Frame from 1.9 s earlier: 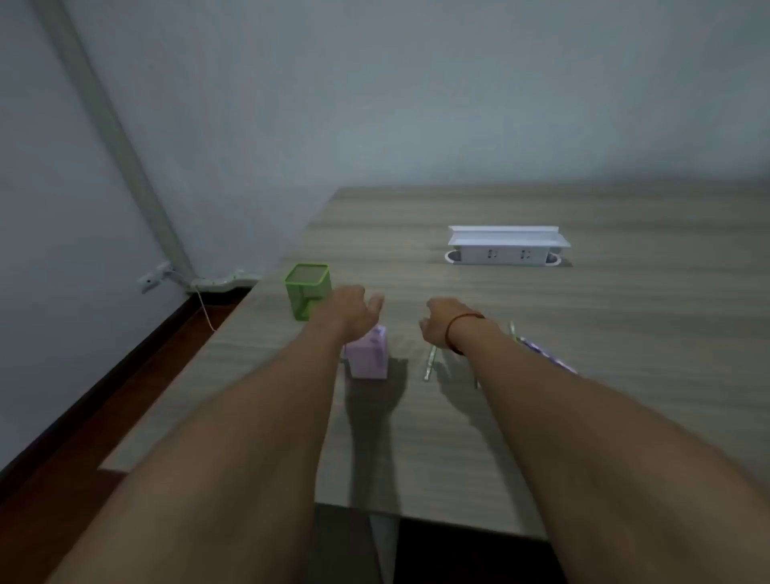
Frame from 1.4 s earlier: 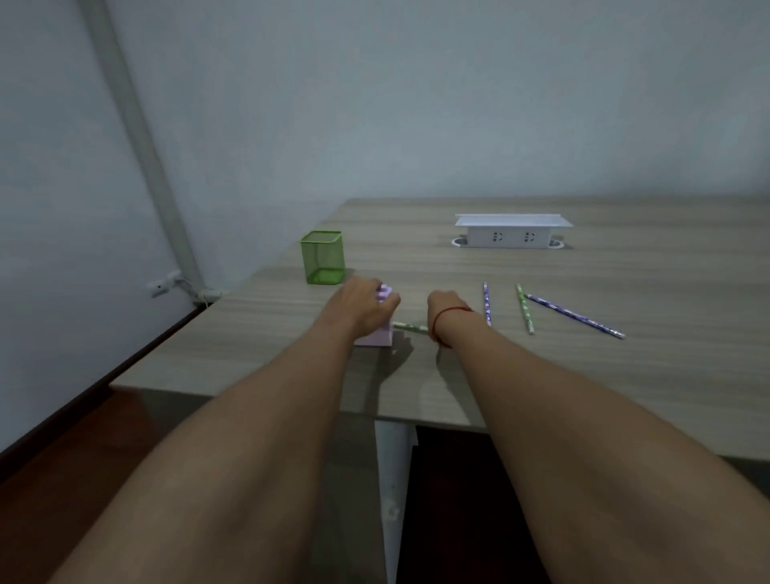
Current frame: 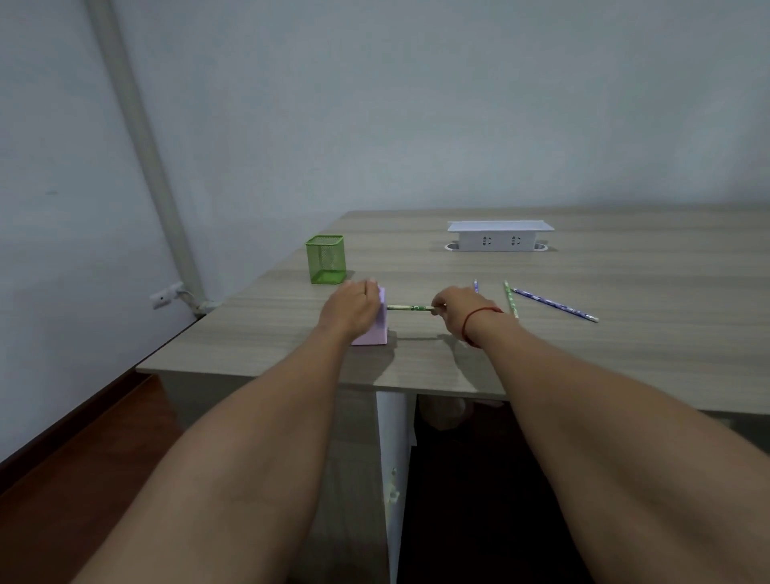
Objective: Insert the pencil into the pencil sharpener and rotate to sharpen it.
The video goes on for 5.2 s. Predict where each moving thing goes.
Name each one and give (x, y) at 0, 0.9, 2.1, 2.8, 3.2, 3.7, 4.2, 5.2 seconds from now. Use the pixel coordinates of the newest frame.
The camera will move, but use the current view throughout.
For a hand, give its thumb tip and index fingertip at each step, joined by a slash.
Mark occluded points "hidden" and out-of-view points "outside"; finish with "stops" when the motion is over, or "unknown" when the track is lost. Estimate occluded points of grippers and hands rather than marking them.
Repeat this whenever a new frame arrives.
left hand: (365, 283)/(369, 302) (341, 269)/(348, 286) (344, 323)/(343, 326) (323, 289)/(332, 284) (338, 344)/(340, 337) (324, 302)/(330, 302) (327, 285)/(332, 282) (338, 319)/(337, 320)
right hand: (448, 310)/(434, 312) (433, 298)/(419, 296) (349, 319)/(354, 297) (346, 312)/(355, 292) (347, 314)/(354, 294) (348, 310)/(353, 296) stops

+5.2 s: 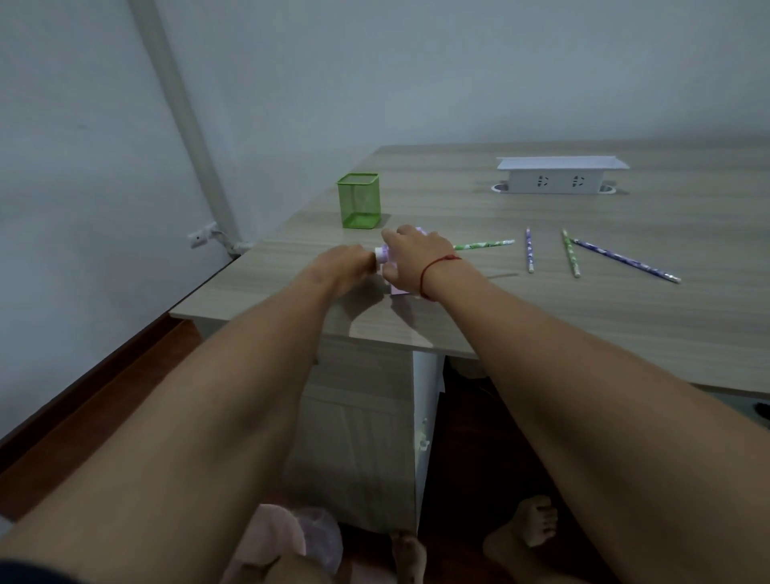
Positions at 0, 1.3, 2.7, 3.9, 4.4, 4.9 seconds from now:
left hand: (373, 269)/(371, 269) (366, 282)/(364, 285) (360, 245)/(364, 250) (362, 235)/(366, 239) (359, 236)/(367, 238) (367, 282)/(367, 282)

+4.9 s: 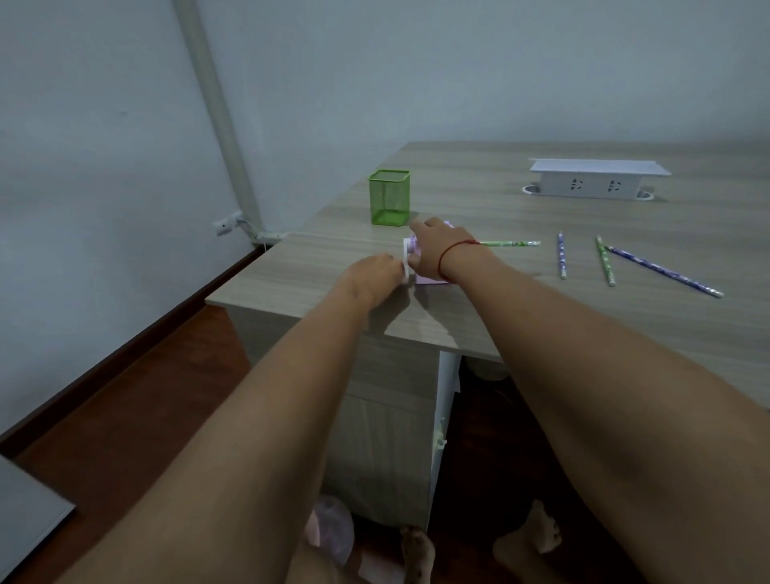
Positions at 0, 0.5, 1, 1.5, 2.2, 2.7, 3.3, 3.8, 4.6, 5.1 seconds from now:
left hand: (397, 280)/(396, 279) (395, 240)/(395, 238) (395, 215)/(395, 214) (393, 263)/(395, 263) (400, 270)/(397, 268) (387, 226)/(397, 228) (390, 238)/(393, 234) (397, 266)/(392, 269) (399, 263)/(393, 262) (387, 239)/(389, 243)

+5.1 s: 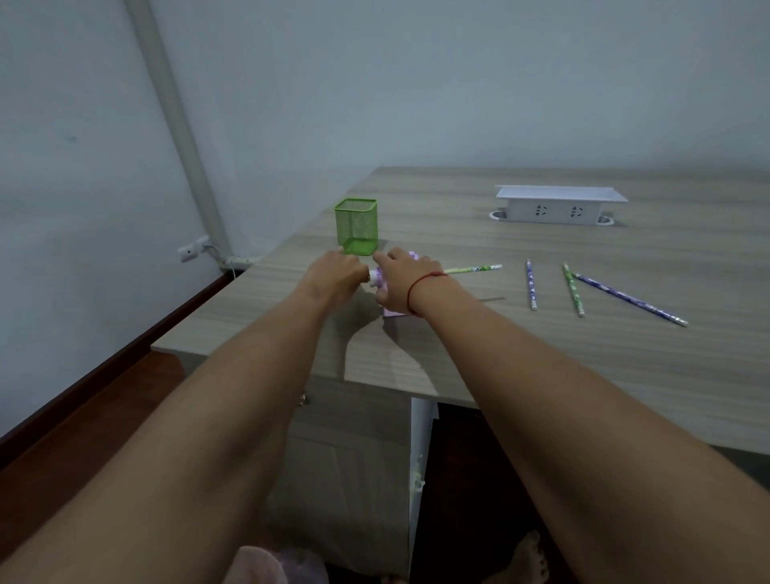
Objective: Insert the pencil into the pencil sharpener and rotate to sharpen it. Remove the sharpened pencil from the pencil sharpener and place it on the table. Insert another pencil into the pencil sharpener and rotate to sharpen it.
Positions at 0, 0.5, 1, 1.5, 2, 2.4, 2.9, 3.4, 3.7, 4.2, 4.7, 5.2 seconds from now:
pink hand-crank pencil sharpener: (393, 285) (397, 285) (399, 287) (398, 282) (403, 283) (438, 293) (441, 291) (441, 292) (439, 290) (428, 296) (420, 297) (420, 297)
green patterned pencil: (461, 270) (461, 270) (461, 270) (458, 269) (456, 277) (540, 272) (523, 283) (513, 299) (511, 308) stops
purple patterned pencil: (532, 284) (532, 284) (532, 284) (532, 284) (532, 284) (532, 284) hidden hidden hidden (490, 281) (480, 287) (480, 286)
left hand: (353, 272)/(356, 276) (359, 280)/(363, 276) (369, 298)/(364, 300) (361, 253)/(363, 258) (399, 252)/(400, 257) (430, 257)/(433, 265) (433, 260)/(435, 267) (433, 260)/(435, 265) (431, 260)/(432, 265) (425, 260)/(420, 272) (414, 262)/(414, 271) (415, 265)/(414, 271)
right hand: (377, 287)/(380, 265) (374, 286)/(383, 258) (381, 289)/(382, 250) (439, 269)/(427, 264) (475, 271)/(462, 269) (553, 276)/(537, 271) (520, 287)/(521, 274) (520, 280)/(518, 272) (538, 281)/(532, 273) (533, 280)/(511, 269) (526, 292)/(504, 277) (522, 293)/(504, 276)

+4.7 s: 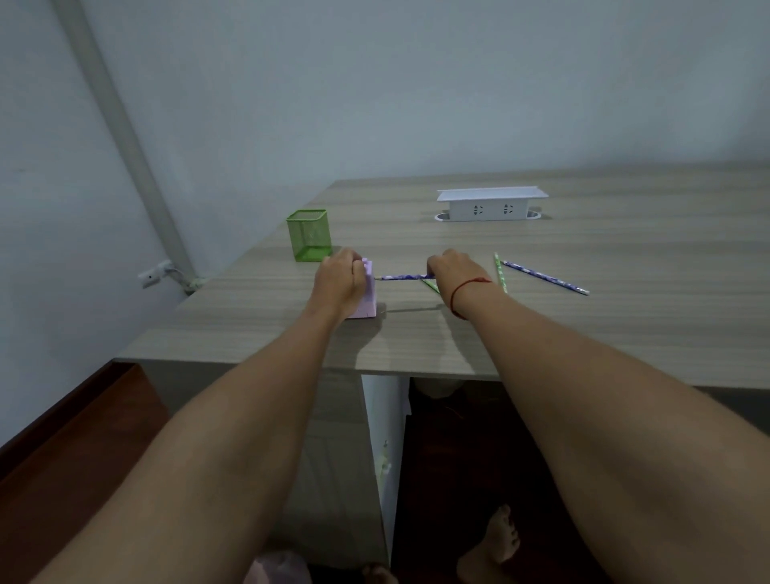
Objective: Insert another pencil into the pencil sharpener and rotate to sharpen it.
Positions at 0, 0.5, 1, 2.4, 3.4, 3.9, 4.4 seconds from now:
left hand: (354, 259)/(358, 269) (354, 262)/(358, 268) (351, 260)/(356, 267) (359, 259)/(359, 268) (330, 309)/(325, 316) (315, 261)/(319, 262) (318, 290)/(321, 287)
right hand: (452, 277)/(435, 267) (449, 278)/(434, 266) (448, 279)/(432, 269) (405, 274)/(396, 275) (332, 284)/(346, 267) stops

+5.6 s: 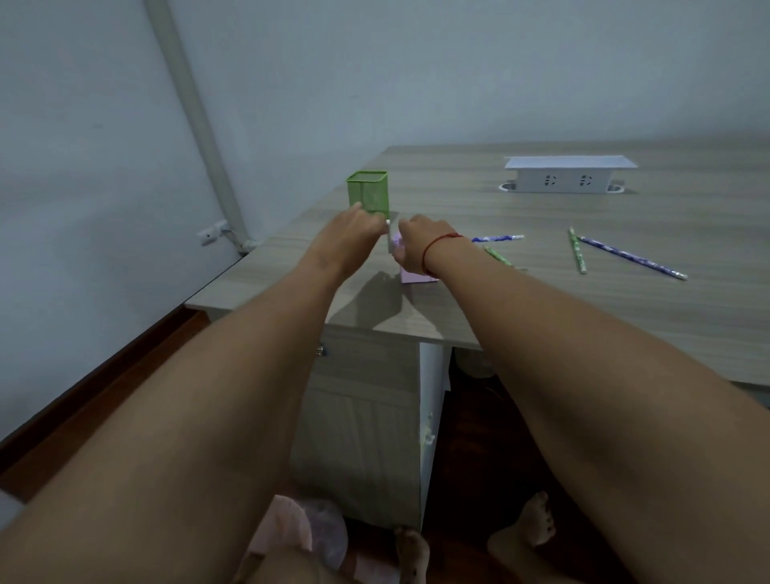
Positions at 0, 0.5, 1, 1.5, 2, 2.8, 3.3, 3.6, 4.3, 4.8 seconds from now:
left hand: (371, 227)/(380, 225) (377, 281)/(379, 275) (377, 250)/(375, 250) (373, 216)/(377, 216) (371, 245)/(385, 241) (385, 276)/(383, 278) (370, 217)/(381, 217) (366, 215)/(375, 216) (380, 281)/(381, 273) (378, 261)/(383, 255)

